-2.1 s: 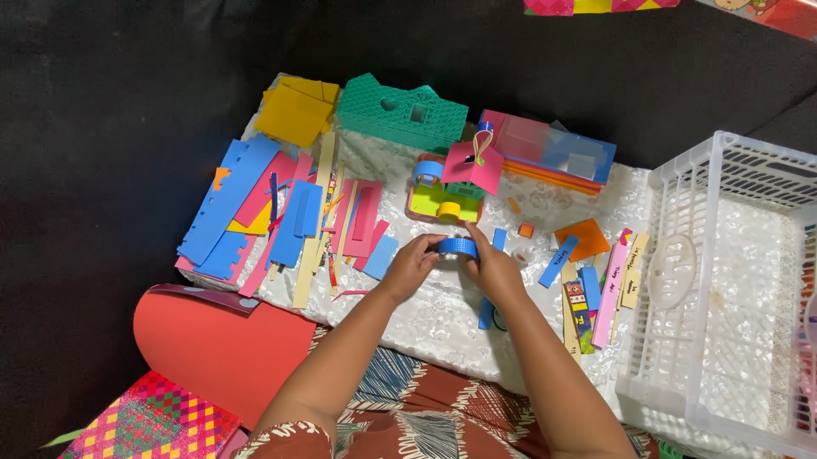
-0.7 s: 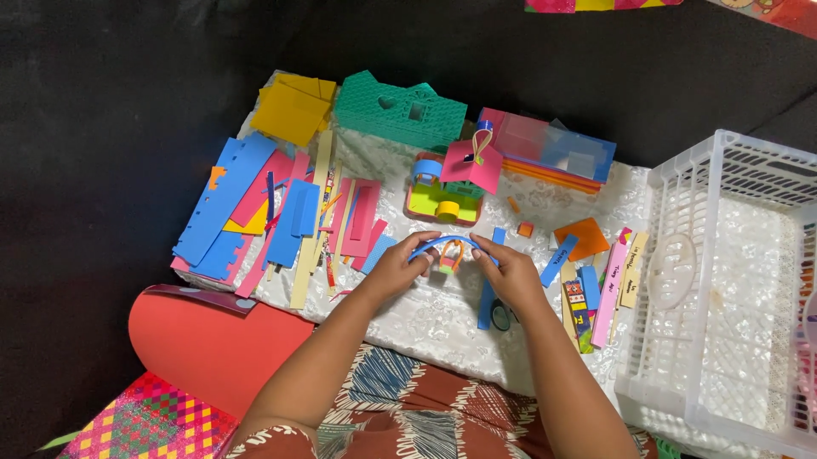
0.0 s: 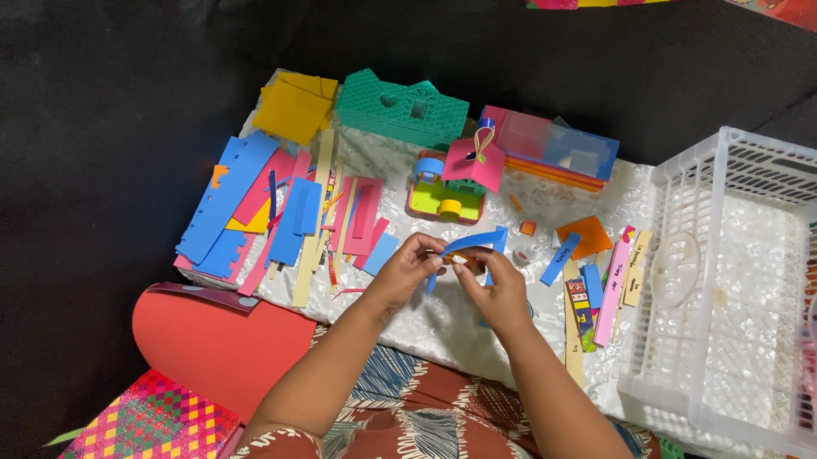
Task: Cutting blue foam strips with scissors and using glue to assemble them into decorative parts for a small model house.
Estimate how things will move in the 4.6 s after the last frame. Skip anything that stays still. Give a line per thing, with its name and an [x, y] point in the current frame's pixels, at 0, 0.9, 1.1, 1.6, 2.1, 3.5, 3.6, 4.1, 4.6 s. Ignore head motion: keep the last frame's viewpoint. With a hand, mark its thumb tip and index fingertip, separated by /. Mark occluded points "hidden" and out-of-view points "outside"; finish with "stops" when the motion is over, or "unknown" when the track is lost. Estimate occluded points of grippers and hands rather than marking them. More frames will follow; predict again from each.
blue foam roof strip on a tiny orange house: [465, 242] [466, 251] [467, 251] [474, 254] [480, 254] [479, 246] [480, 249] [478, 278] [470, 259]
left hand: [442, 259]/[440, 249] [446, 272]/[438, 262] [447, 272]/[439, 264] [454, 271]/[447, 265] [458, 273]/[452, 268] [451, 260]/[447, 253] [453, 262]/[449, 254] [450, 276]/[453, 272] [447, 266]/[441, 256]
right hand: [459, 267]/[463, 254] [458, 272]/[455, 267] [458, 272]/[456, 265] [461, 273]/[467, 264] [464, 277]/[475, 263] [467, 276]/[478, 251] [466, 276]/[474, 255] [467, 291]/[477, 292] [474, 282]/[481, 278]

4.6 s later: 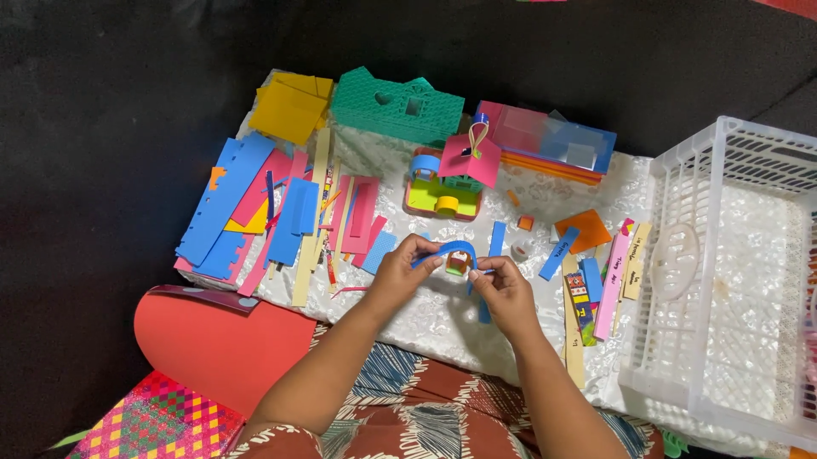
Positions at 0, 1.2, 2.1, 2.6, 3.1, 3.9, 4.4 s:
blue foam roof strip on a tiny orange house: [457, 249] [545, 167] [537, 174] stops
long straight blue foam strip: [495, 247] [495, 247] [495, 247] [485, 258] [449, 256] stops
scissors: [521, 295] [521, 295] [505, 289] [518, 301] [536, 314] stops
small orange foam sliver: [512, 199] [512, 199] [512, 199] [512, 199] [512, 199] [511, 195] [527, 288]
left hand: [443, 261]/[438, 251] [417, 267]/[417, 262] [428, 277]/[427, 270] [481, 290]/[469, 269] [444, 271]/[442, 265] [443, 269]/[443, 258] [445, 272]/[441, 253]
right hand: [471, 275]/[478, 272] [574, 187]/[575, 182] [494, 300]/[501, 285] [514, 305]/[518, 285] [553, 227]/[553, 219] [517, 200]/[523, 194] [532, 291]/[536, 284]

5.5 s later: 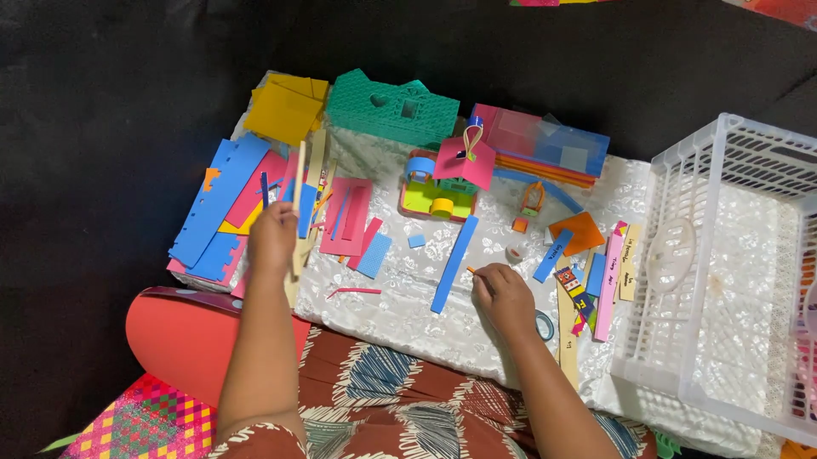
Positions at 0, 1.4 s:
stack of short blue foam pieces: [304, 208] [267, 188]
left hand: [295, 216]/[296, 213] [266, 203]/[251, 187]

